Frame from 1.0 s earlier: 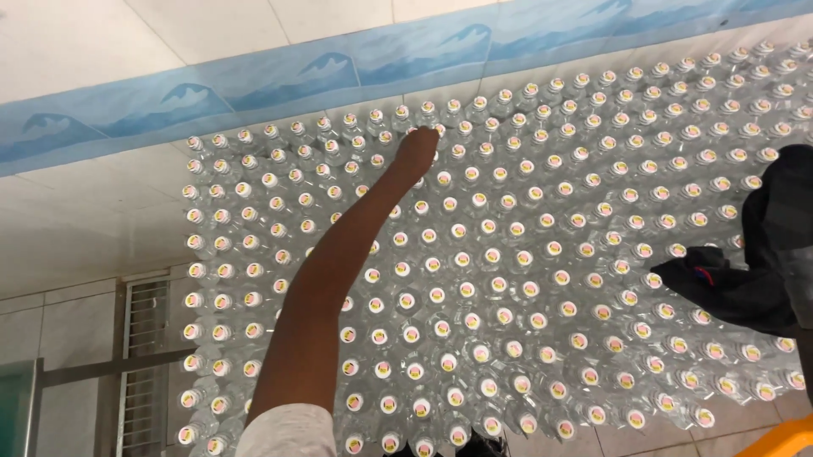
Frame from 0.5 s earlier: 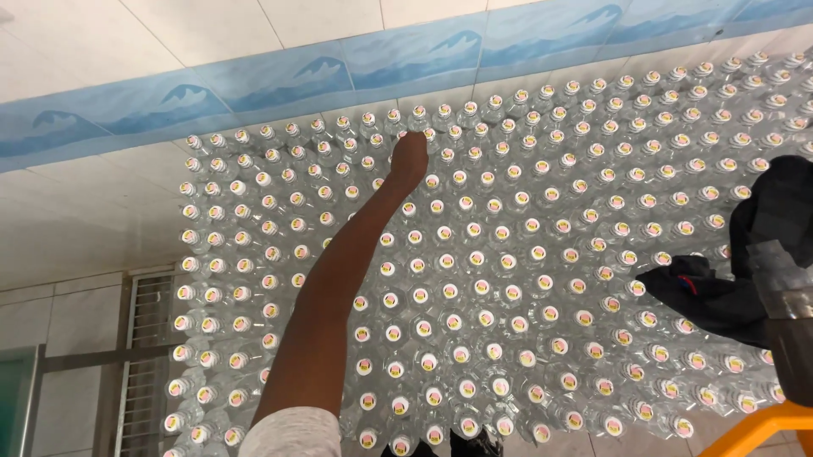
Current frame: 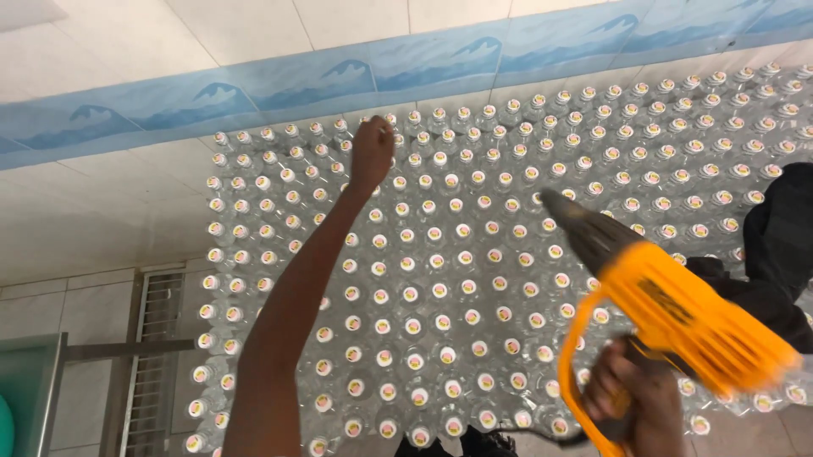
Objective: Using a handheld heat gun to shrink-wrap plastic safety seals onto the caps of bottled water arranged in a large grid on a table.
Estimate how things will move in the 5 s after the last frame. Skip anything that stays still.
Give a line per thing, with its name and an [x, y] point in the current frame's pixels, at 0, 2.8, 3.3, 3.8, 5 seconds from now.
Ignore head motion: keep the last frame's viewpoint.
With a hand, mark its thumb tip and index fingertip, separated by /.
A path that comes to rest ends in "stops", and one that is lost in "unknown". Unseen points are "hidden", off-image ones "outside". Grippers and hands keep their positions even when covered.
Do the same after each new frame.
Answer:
orange heat gun: [667, 311] [209, 216] [331, 191] [508, 177] [712, 192]
right hand: [616, 362]/[611, 352] [236, 247]/[240, 227] [346, 231]/[358, 208] [517, 218]/[519, 199] [698, 219]/[693, 223]

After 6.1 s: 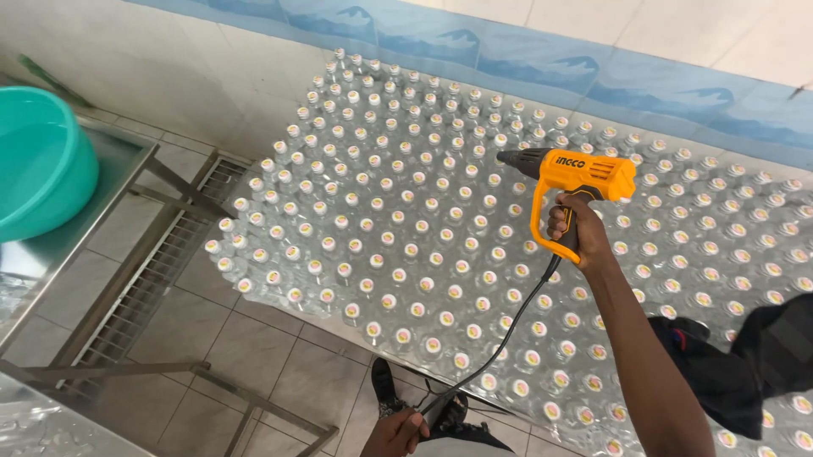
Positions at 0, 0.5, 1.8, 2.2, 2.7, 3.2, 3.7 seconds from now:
orange heat gun: [578, 175] [497, 143] [313, 75] [307, 60] [325, 62] [425, 90] [523, 131]
left hand: [419, 412]/[428, 433] [365, 380]/[374, 404] [297, 345]/[315, 356] [309, 345]/[331, 347] [327, 341]/[348, 345] [345, 354]/[365, 362] [381, 373]/[395, 386]
right hand: [558, 197]/[561, 199] [483, 166]/[484, 168] [302, 100]/[306, 104] [302, 90]/[307, 96] [323, 91]/[331, 98] [416, 118]/[422, 125] [505, 158]/[508, 165]

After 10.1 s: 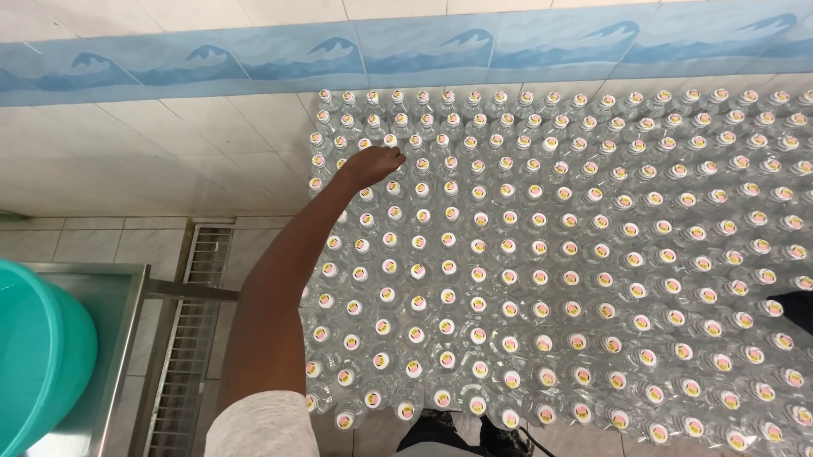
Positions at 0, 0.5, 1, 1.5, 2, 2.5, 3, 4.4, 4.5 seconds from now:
orange heat gun: hidden hidden outside outside outside outside [799, 238] [543, 204] [526, 202]
left hand: [387, 165]/[393, 163] [377, 134]/[376, 140] [250, 211]/[227, 198] outside outside outside outside outside outside

